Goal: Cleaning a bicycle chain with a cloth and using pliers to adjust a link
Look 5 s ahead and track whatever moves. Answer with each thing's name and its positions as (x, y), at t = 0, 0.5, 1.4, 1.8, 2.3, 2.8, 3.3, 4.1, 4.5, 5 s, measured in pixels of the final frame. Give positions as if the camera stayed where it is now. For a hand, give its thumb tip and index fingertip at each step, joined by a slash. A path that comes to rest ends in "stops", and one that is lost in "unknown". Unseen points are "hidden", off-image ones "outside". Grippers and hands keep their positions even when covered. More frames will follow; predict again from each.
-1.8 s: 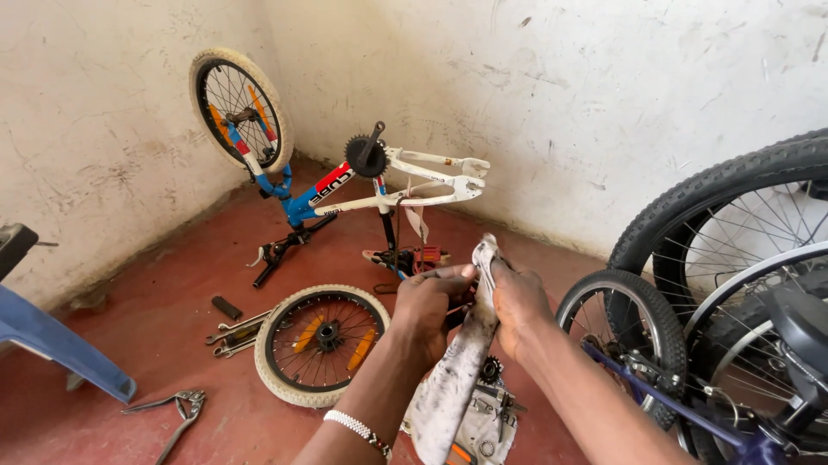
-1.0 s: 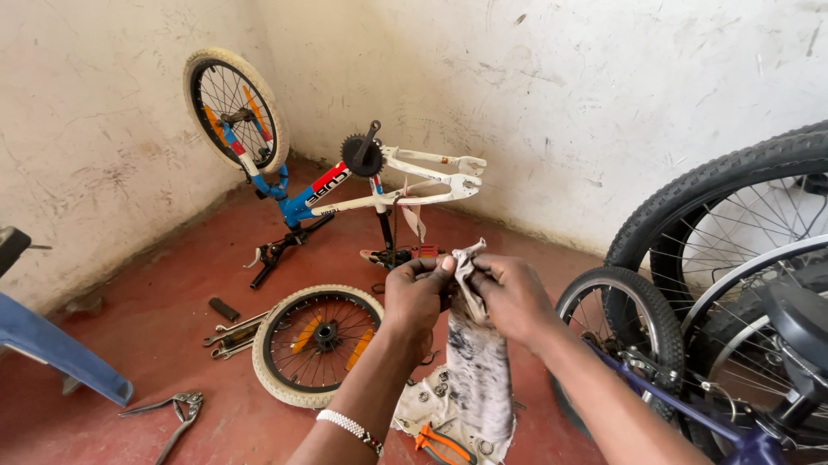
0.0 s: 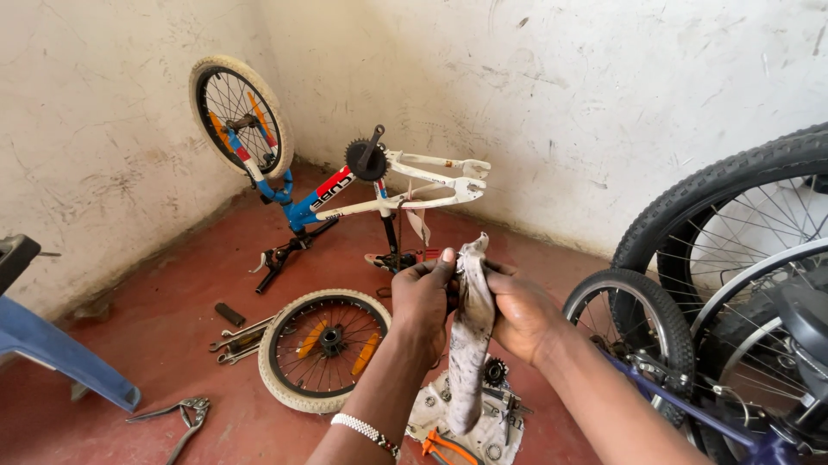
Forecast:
grease-stained white rag: (471, 333) (466, 342) (468, 343) (469, 331) (489, 317) (481, 323) (481, 332) (459, 326) (468, 340) (460, 336)
right hand: (467, 270)/(465, 263) (471, 268)/(469, 264) (475, 267)/(472, 266) (490, 264)/(477, 262) (504, 254)/(488, 251) (499, 242)/(482, 251) (498, 272)/(487, 279) (483, 264)/(486, 297) (515, 247)/(494, 279) (481, 265)/(486, 270)

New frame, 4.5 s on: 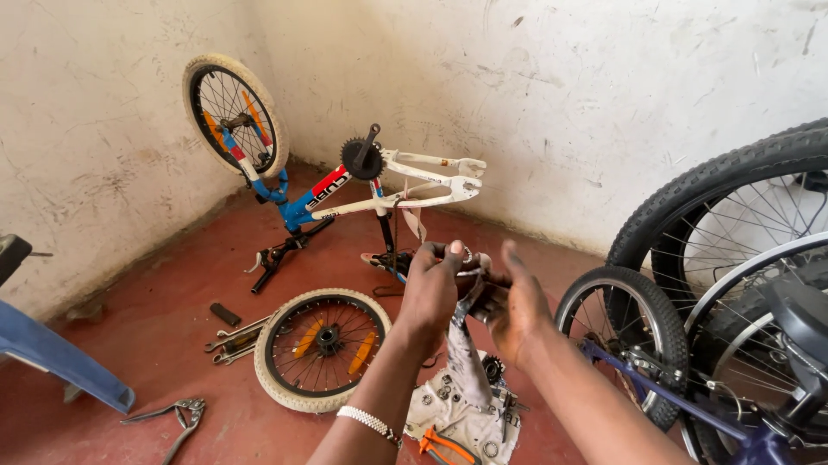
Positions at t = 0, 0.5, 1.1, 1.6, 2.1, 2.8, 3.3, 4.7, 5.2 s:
grease-stained white rag: (466, 336) (457, 332) (455, 281) (452, 321) (464, 306) (482, 338) (463, 330) (487, 338) (472, 333)
small metal ball bearing ring: (463, 254) hidden hidden (402, 245) (455, 253) (466, 267) (455, 252) (464, 263) (459, 261)
left hand: (456, 239)/(463, 253) (447, 252)/(438, 261) (407, 233)/(409, 248) (403, 244)/(396, 251) (451, 250)/(446, 260) (465, 263)/(458, 276) (449, 247)/(445, 264) (467, 263)/(465, 272) (457, 258)/(451, 265)
right hand: (512, 243)/(492, 276) (478, 261)/(483, 267) (497, 254)/(499, 260) (505, 246)/(507, 247) (474, 262)/(480, 254) (474, 252)/(470, 269) (495, 256)/(492, 251) (475, 250)/(464, 267) (469, 261)/(471, 255)

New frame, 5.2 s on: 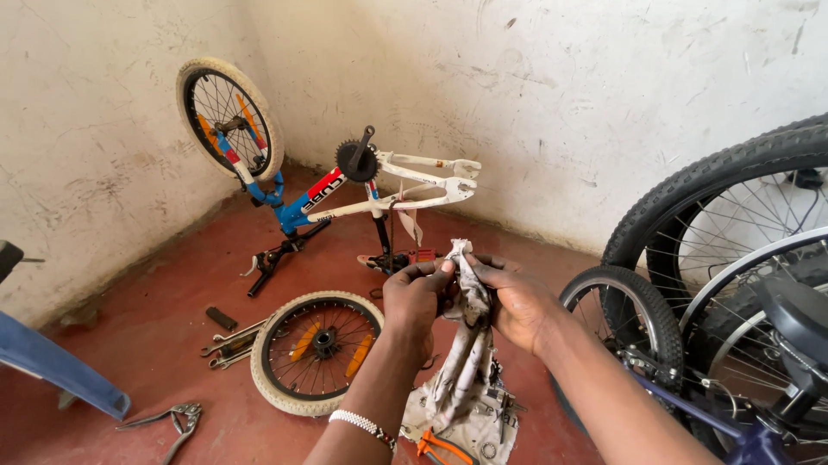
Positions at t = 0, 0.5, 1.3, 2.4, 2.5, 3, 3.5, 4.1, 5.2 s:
grease-stained white rag: (468, 336) (473, 346) (474, 337) (467, 336) (459, 343) (476, 350) (465, 348) (474, 344) (479, 357)
left hand: (453, 260)/(447, 267) (455, 265)/(450, 270) (458, 265)/(455, 274) (445, 262)/(444, 266) (446, 262)/(445, 269) (455, 279)/(459, 281) (447, 284)/(458, 283) (452, 264)/(466, 267) (445, 261)/(454, 263)
right hand: (464, 263)/(466, 257) (457, 253)/(463, 267) (471, 259)/(470, 271) (468, 273)/(470, 263) (463, 275)/(466, 269) (454, 278)/(460, 273) (458, 272)/(465, 270) (461, 252)/(471, 258) (455, 257)/(457, 263)

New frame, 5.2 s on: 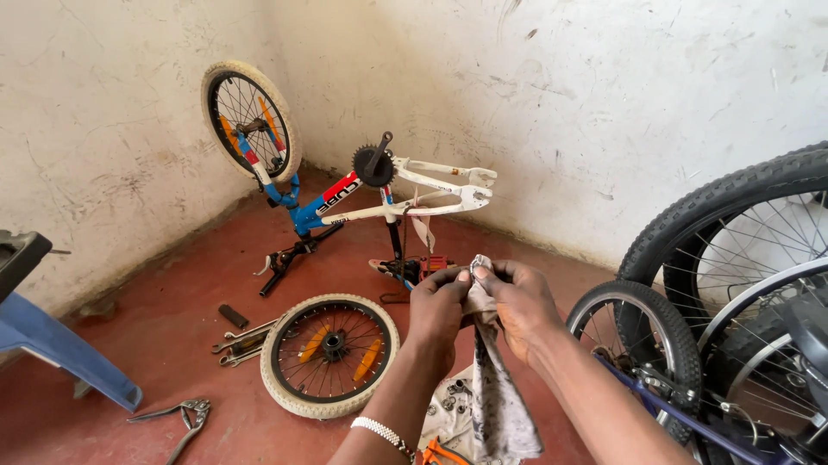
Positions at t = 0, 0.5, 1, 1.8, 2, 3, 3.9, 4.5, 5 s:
grease-stained white rag: (494, 368) (473, 357) (483, 362) (476, 355) (475, 362) (478, 352) (479, 340) (475, 317) (465, 362)
left hand: (464, 270)/(472, 272) (480, 265)/(478, 268) (483, 271)/(492, 301) (457, 273)/(451, 278) (463, 265)/(462, 282) (479, 265)/(477, 273) (458, 250)/(463, 271) (448, 250)/(455, 257) (481, 277)/(478, 284)
right hand: (473, 267)/(475, 272) (486, 269)/(480, 288) (497, 259)/(497, 300) (470, 264)/(472, 279) (469, 274)/(476, 298) (484, 271)/(481, 284) (493, 251)/(492, 265) (479, 259)/(474, 249) (480, 260)/(493, 282)

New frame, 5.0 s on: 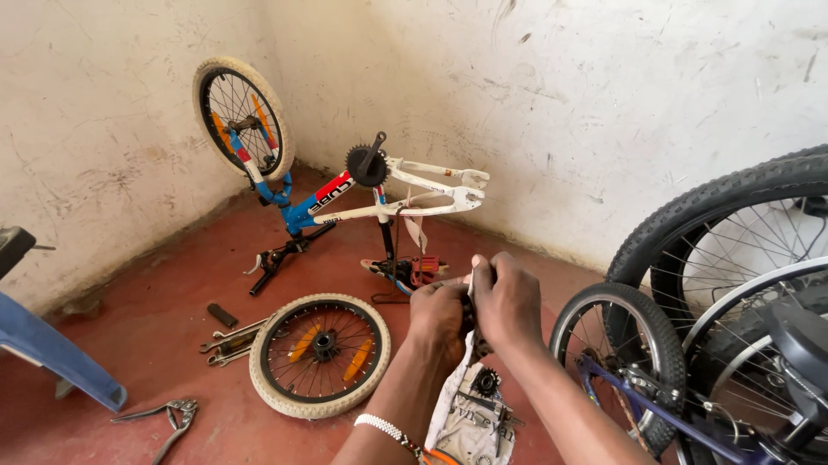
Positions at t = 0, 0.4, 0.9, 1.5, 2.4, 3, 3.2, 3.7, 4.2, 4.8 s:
grease-stained white rag: (458, 362) (476, 362) (474, 347) (462, 332) (465, 336) (472, 344) (470, 345) (469, 342) (460, 326) (483, 355)
small metal ball bearing ring: hidden hidden (485, 270) (454, 261) hidden hidden hidden (457, 263) hidden hidden
left hand: (476, 278)/(471, 284) (468, 272)/(465, 278) (471, 266)/(471, 272) (449, 258)/(451, 263) (453, 264)/(452, 265) (466, 264)/(472, 255) (468, 262)/(470, 266) (455, 259)/(455, 264) (452, 258)/(452, 260) (472, 276)/(472, 275)
right hand: (474, 260)/(487, 282) (473, 268)/(477, 281) (484, 273)/(486, 275) (460, 265)/(473, 261) (446, 269)/(460, 261) (465, 258)/(466, 268) (485, 249)/(481, 281) (476, 253)/(483, 262) (455, 269)/(464, 258) (486, 251)/(489, 289)

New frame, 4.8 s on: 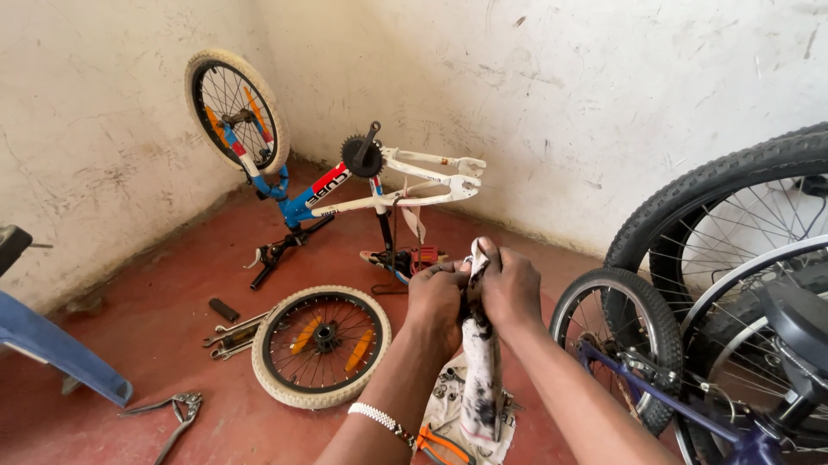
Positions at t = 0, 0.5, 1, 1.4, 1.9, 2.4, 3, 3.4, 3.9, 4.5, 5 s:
grease-stained white rag: (480, 342) (469, 307) (467, 318) (476, 295) (465, 318) (476, 302) (462, 312) (469, 315) (476, 329) (479, 320) (468, 324)
small metal ball bearing ring: hidden (457, 249) (441, 240) (433, 239) (415, 239) (432, 246) (445, 239) (456, 238) (476, 246) stops
left hand: (467, 264)/(467, 262) (459, 247)/(462, 257) (442, 243)/(440, 254) (429, 239)/(433, 244) (413, 235)/(416, 239) (426, 244)/(422, 252) (446, 236)/(444, 246) (455, 235)/(454, 244) (481, 245)/(476, 253) stops
right hand: (480, 238)/(485, 276) (478, 262)/(487, 264) (459, 255)/(467, 245) (467, 228)/(469, 249) (476, 263)/(476, 259) (475, 251)/(489, 252) (498, 262)/(498, 242) (474, 244)/(478, 243) (493, 247)/(487, 248) (490, 241)/(484, 238) (486, 240)/(481, 239)

